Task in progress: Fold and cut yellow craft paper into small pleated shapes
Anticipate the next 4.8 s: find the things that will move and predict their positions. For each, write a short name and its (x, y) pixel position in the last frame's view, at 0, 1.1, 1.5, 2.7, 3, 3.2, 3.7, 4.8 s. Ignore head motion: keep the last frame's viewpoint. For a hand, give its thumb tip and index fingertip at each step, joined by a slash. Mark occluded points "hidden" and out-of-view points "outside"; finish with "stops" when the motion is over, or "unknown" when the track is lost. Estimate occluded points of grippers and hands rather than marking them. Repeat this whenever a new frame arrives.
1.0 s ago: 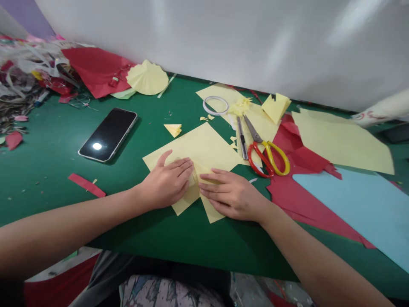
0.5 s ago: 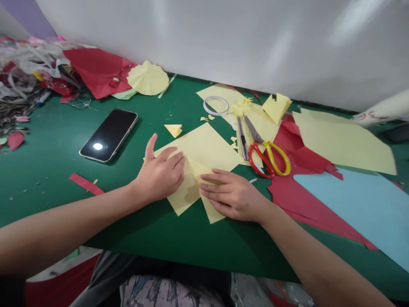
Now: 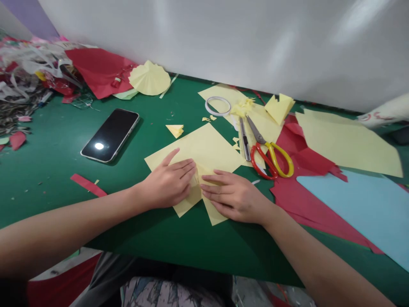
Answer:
small folded yellow paper: (204, 189) (205, 189) (205, 188) (208, 189) (213, 192) (214, 191) (210, 188) (214, 189)
crumpled white paper strip: (255, 182) (255, 182) (255, 182) (252, 188) (251, 189) (260, 187) (272, 194) (272, 194)
left hand: (191, 183)/(199, 171) (193, 192)/(203, 175) (189, 196)/(203, 179) (188, 216)/(208, 199) (187, 215)/(207, 199) (187, 215)/(208, 200) (187, 217)/(207, 202) (197, 213)/(214, 194)
right hand: (213, 202)/(200, 196) (213, 200)/(201, 196) (212, 201)/(200, 197) (206, 198)/(214, 178) (217, 202)/(231, 190) (224, 204)/(245, 199) (205, 206)/(209, 177) (213, 203)/(237, 183)

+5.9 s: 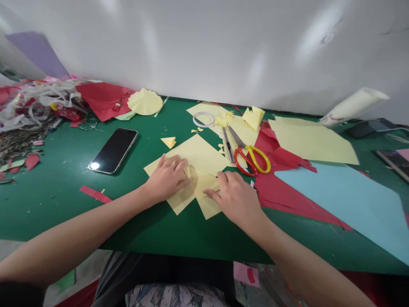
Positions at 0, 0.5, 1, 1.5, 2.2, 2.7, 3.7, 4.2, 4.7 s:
small folded yellow paper: (203, 188) (203, 187) (203, 188) (198, 173) (198, 175) (198, 187) (199, 166) (199, 170) (191, 186)
left hand: (189, 178)/(189, 164) (195, 190)/(197, 170) (190, 179)/(185, 183) (173, 159)/(175, 171) (189, 176)/(185, 184) (189, 175)/(175, 188) (168, 151)/(179, 151) (186, 172)/(180, 177) (182, 178)/(176, 181)
right hand: (205, 190)/(219, 181) (203, 193)/(213, 180) (212, 176)/(210, 179) (220, 170)/(217, 172) (215, 170)/(218, 175) (209, 180)/(211, 189) (221, 170)/(221, 178) (220, 169)/(218, 172) (208, 181)/(209, 181)

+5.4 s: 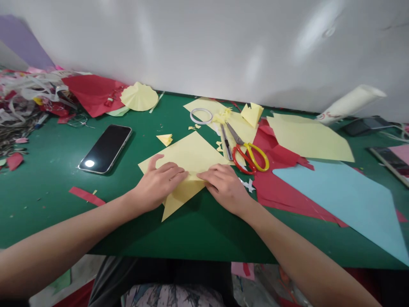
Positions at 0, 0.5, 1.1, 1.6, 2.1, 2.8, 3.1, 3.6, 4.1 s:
small folded yellow paper: (188, 188) (194, 188) (195, 189) (194, 188) (195, 189) (196, 189) (196, 188) (197, 190) (197, 191)
left hand: (174, 176)/(188, 174) (184, 191)/(194, 180) (186, 200)/(197, 186) (183, 200)/(194, 187) (189, 208)/(198, 191) (189, 207)/(198, 192) (189, 208)/(197, 192) (191, 207)/(197, 192) (190, 200)/(195, 190)
right hand: (208, 180)/(197, 177) (205, 186)/(195, 179) (206, 200)/(194, 188) (207, 201)/(197, 190) (209, 201)/(199, 189) (204, 201)/(199, 189) (209, 185)/(209, 185) (207, 185)/(212, 184) (202, 188)/(204, 189)

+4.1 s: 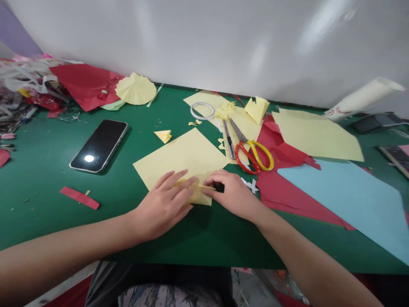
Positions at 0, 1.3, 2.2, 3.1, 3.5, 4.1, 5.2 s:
small folded yellow paper: (197, 193) (192, 193) (193, 200) (192, 195) (192, 204) (191, 209) (194, 213)
left hand: (189, 202)/(194, 192) (188, 187)/(187, 192) (190, 195)/(194, 196) (191, 193)/(191, 192) (192, 197)/(194, 199) (190, 201)/(195, 188) (189, 197)/(188, 198)
right hand: (203, 189)/(204, 190) (212, 179)/(209, 184) (200, 192)/(196, 191) (203, 186)/(200, 186) (200, 195)/(197, 196) (198, 198)/(195, 198) (199, 199)/(198, 203)

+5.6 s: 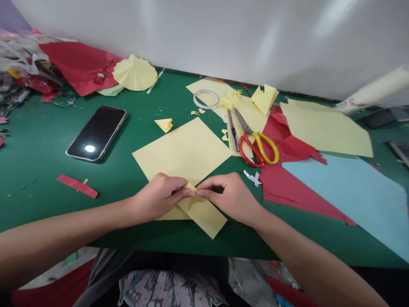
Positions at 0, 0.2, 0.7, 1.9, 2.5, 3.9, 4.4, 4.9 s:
small folded yellow paper: (195, 206) (195, 207) (195, 212) (195, 209) (191, 206) (188, 199) (190, 200) (193, 195)
right hand: (196, 191)/(194, 193) (197, 190)/(195, 194) (195, 191)/(195, 196) (197, 186)/(198, 195) (194, 189)/(197, 195) (196, 187)/(198, 192) (197, 187)/(198, 193) (201, 183)/(201, 188)

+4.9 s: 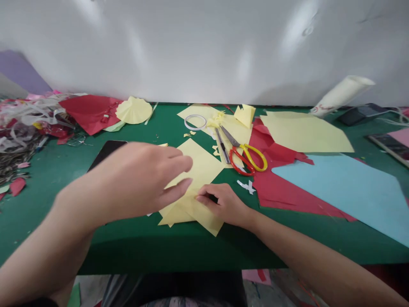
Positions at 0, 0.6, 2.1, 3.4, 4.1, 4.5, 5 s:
small folded yellow paper: (192, 210) (188, 191) (179, 172) (176, 185) (183, 184) (180, 181) (177, 178)
slim gray utility knife: (222, 147) (222, 147) (221, 143) (215, 153) stops
left hand: (184, 185)/(175, 182) (186, 174)/(177, 180) (188, 198)/(173, 197) (182, 193)/(180, 190) (187, 202)/(189, 185) (191, 206)/(185, 186) (191, 208)/(183, 186)
right hand: (198, 198)/(198, 202) (207, 185)/(207, 192) (224, 162)/(218, 155) (225, 161)/(224, 160) (200, 183)/(188, 181) (196, 181)/(185, 177) (186, 173)/(176, 168)

